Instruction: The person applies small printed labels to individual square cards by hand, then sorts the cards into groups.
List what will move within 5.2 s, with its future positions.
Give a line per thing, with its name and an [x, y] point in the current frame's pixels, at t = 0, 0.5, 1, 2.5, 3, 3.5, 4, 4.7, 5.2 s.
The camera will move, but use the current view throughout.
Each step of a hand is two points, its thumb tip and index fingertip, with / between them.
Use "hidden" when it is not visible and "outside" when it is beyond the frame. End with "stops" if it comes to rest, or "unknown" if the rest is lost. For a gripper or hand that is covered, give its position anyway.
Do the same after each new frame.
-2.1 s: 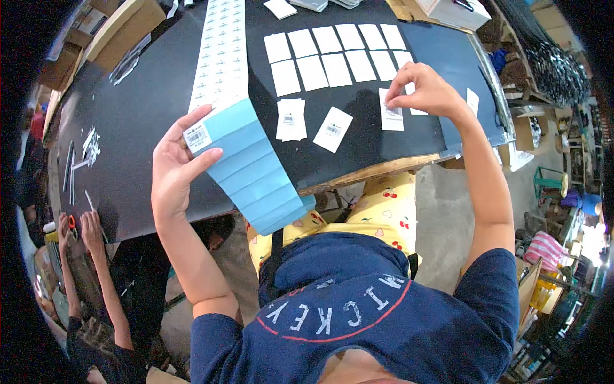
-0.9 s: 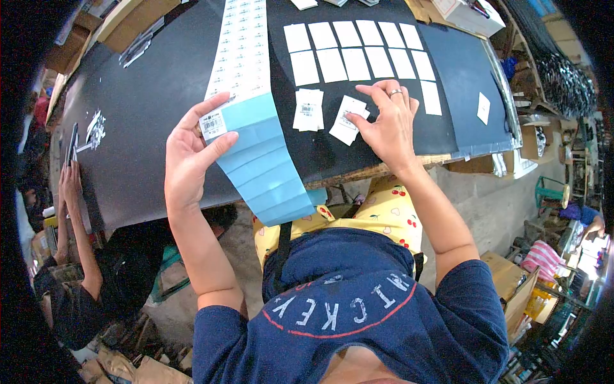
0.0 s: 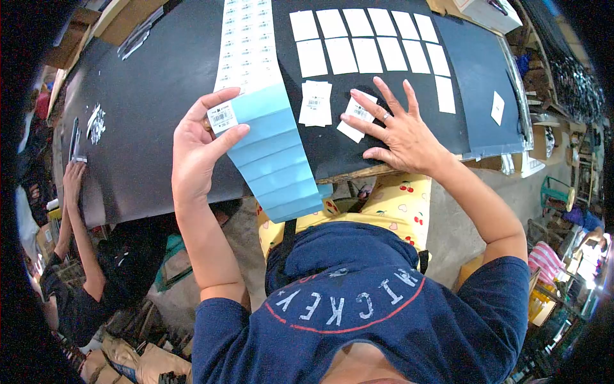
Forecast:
long label strip with blue backing: [253, 104] [255, 103] [252, 97] [235, 85] [243, 93] [232, 91] [231, 90] [227, 102] [231, 112]
white card: [445, 95] [445, 95] [445, 95] [445, 95] [445, 95] [445, 95] [445, 95] [438, 101] [359, 110]
small barcode sticker: [222, 117] [222, 118] [224, 113] [218, 101] [292, 110] [450, 94] [448, 93] [439, 99] [399, 103]
left hand: [247, 126]/[235, 92] [250, 131]/[235, 94] [250, 126]/[237, 91] [231, 120]/[229, 86] [226, 138]/[219, 92] [208, 124]/[203, 99] [211, 122]/[203, 97] [208, 135]/[202, 108] [207, 132]/[206, 110]

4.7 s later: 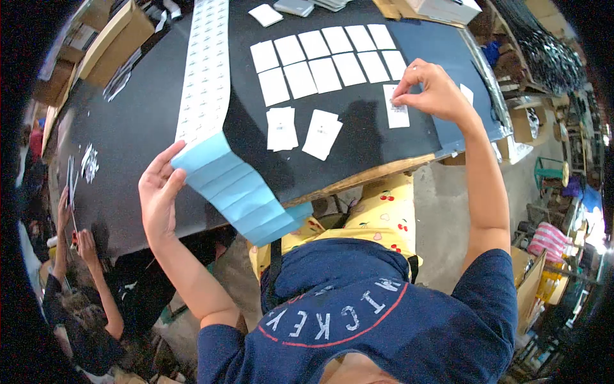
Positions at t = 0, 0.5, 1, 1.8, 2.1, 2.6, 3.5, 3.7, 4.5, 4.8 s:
long label strip with blue backing: [201, 137] [204, 147] [205, 152] [217, 152] [215, 154] [212, 154] [214, 140] stops
white card: [396, 106] [321, 128] [320, 129] [319, 131] [319, 131] [319, 131] [331, 155] [329, 159] hidden hidden
white card with barcode label: [319, 139] [319, 139] [319, 139] [319, 139] [319, 139] [319, 139] [327, 160] [326, 162] hidden hidden
small stack of labelled white cards: [282, 129] [282, 129] [282, 129] [282, 129] [282, 129] [282, 129] [289, 129] [299, 132] [328, 139] [349, 124]
small barcode sticker: [396, 104] [357, 115] [318, 129] hidden hidden [318, 132] [333, 155] [330, 159] hidden hidden
left hand: [185, 169]/[179, 145] [184, 167]/[183, 147] [187, 172]/[184, 152] [198, 170]/[197, 153] [197, 171]/[197, 156] [196, 159]/[180, 145] [292, 144]/[269, 132] [297, 143]/[285, 124] [315, 147]/[324, 135] [340, 143]/[338, 121]
right hand: [398, 100]/[398, 96] [320, 130]/[320, 128] [318, 128]/[323, 105] [332, 177]/[306, 133] [331, 173]/[305, 135] [329, 146]/[314, 106] [340, 158]/[328, 135] [337, 163]/[331, 146] [337, 146]/[337, 108] [368, 119]/[363, 108]

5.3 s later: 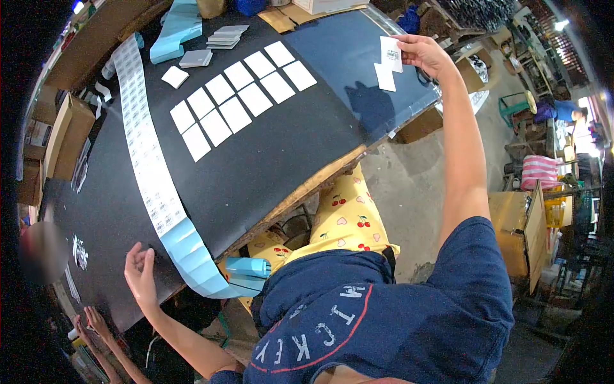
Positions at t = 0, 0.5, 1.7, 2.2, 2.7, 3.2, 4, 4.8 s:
long label strip with blue backing: [159, 197] [159, 197] [168, 222] [164, 222] [167, 243] [178, 237] [166, 221] [155, 211]
small stack of labelled white cards: [391, 54] [382, 75] stops
left hand: [148, 251]/[139, 243] [162, 248]/[154, 245] [175, 237]/[156, 238] [161, 241]/[148, 229] [180, 253]/[170, 230] [191, 247]/[169, 222] [172, 229]/[164, 217] [158, 219]/[152, 210]
right hand: [398, 41]/[391, 37] [393, 53]/[393, 51] [179, 223]/[178, 189] [171, 212]/[170, 177] [186, 243]/[169, 212] [199, 240]/[184, 215] [182, 213]/[179, 207] [166, 210]/[163, 203]

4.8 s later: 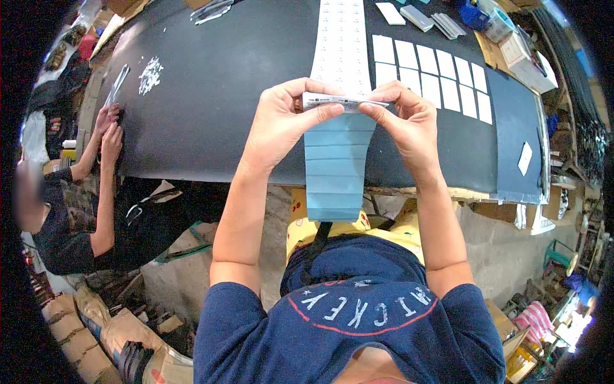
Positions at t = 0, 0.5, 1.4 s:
left hand: [338, 111]/[336, 98] [333, 97]/[333, 96] [329, 94]/[335, 88]
right hand: [360, 112]/[364, 104] [355, 104]/[355, 97] [346, 106]/[347, 97]

